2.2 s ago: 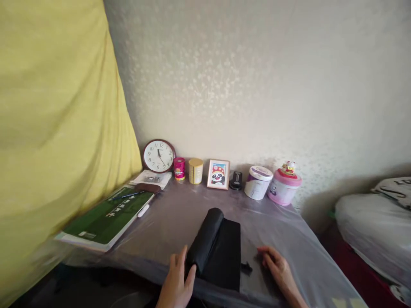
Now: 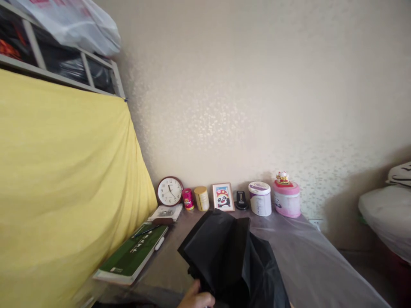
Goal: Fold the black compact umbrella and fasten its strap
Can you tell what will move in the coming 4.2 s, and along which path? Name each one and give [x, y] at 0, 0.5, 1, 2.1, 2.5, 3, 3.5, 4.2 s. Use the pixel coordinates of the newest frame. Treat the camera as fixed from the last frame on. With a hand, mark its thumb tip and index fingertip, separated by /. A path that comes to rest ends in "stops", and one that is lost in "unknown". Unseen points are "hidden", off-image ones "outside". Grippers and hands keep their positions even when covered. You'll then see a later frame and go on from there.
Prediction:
black compact umbrella: hidden [231, 256] [237, 260] [243, 268] stops

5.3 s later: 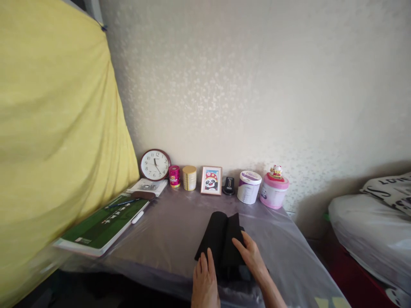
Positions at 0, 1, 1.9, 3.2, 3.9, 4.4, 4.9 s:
left hand: [206, 296]/[209, 252] [215, 275]/[214, 256] [209, 279]/[212, 250] [208, 281]/[210, 248] [212, 278]/[210, 258] [220, 275]/[217, 251] [219, 277]/[216, 249]

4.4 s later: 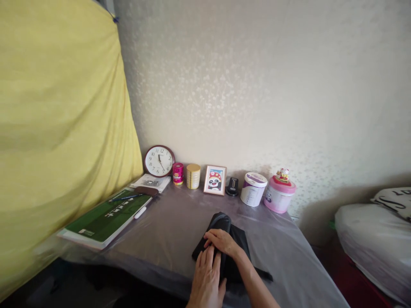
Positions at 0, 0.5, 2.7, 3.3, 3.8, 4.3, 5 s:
black compact umbrella: [222, 247] [222, 246] [215, 248] [216, 247] [216, 249] [214, 249] [211, 247]
left hand: [222, 277]/[220, 253] [220, 279]/[218, 251] [191, 271]/[187, 238] [195, 274]/[195, 241] [195, 278]/[194, 249] [196, 279]/[196, 251] [199, 273]/[198, 253]
right hand: [207, 233]/[204, 241] [215, 239]/[209, 239] unknown

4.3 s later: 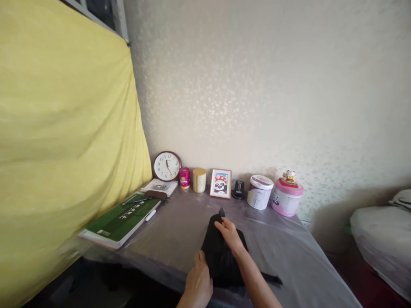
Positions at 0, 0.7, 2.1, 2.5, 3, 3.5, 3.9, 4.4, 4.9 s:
left hand: [205, 279]/[203, 252] [207, 273]/[206, 254] [199, 285]/[209, 249] [201, 285]/[209, 249] [200, 285]/[206, 250] [204, 284]/[207, 257] [203, 275]/[201, 256] [208, 272]/[215, 254] [208, 270]/[215, 251]
right hand: [215, 222]/[214, 223] [204, 228]/[201, 232] [241, 223]/[239, 224] [242, 242]/[241, 242] [230, 231]/[229, 231] [209, 226]/[210, 222] [207, 226]/[205, 222] [208, 237]/[204, 239] [213, 221]/[209, 219]

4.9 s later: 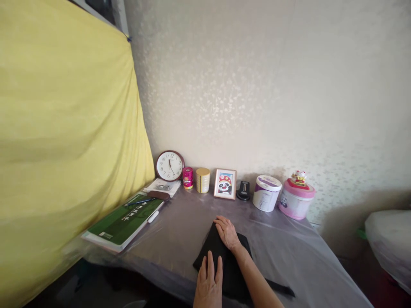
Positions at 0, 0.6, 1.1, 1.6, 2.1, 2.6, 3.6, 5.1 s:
black compact umbrella: [222, 256] [223, 255] [225, 259] [225, 258] [221, 256] [222, 256] [221, 254] [230, 263]
left hand: [213, 278]/[220, 258] [208, 285]/[218, 256] [202, 291]/[216, 257] [204, 295]/[214, 256] [206, 297]/[213, 256] [208, 291]/[208, 263] [217, 279]/[215, 254] [209, 288]/[205, 243]
right hand: [218, 225]/[213, 222] [214, 231]/[210, 232] [254, 246]/[250, 248] [243, 247]/[242, 250] [219, 231]/[217, 230] [212, 233]/[212, 228] [215, 231]/[209, 230] [258, 244]/[252, 241]

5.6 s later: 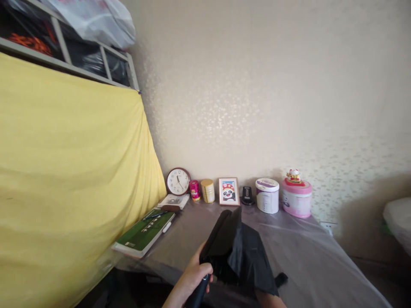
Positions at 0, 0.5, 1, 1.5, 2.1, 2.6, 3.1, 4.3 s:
left hand: [211, 271]/[205, 243] [219, 282]/[213, 249] [218, 286]/[216, 250] [220, 289]/[217, 259] [215, 287]/[212, 267] [218, 300]/[222, 263] [215, 301]/[222, 257] [214, 298]/[218, 260]

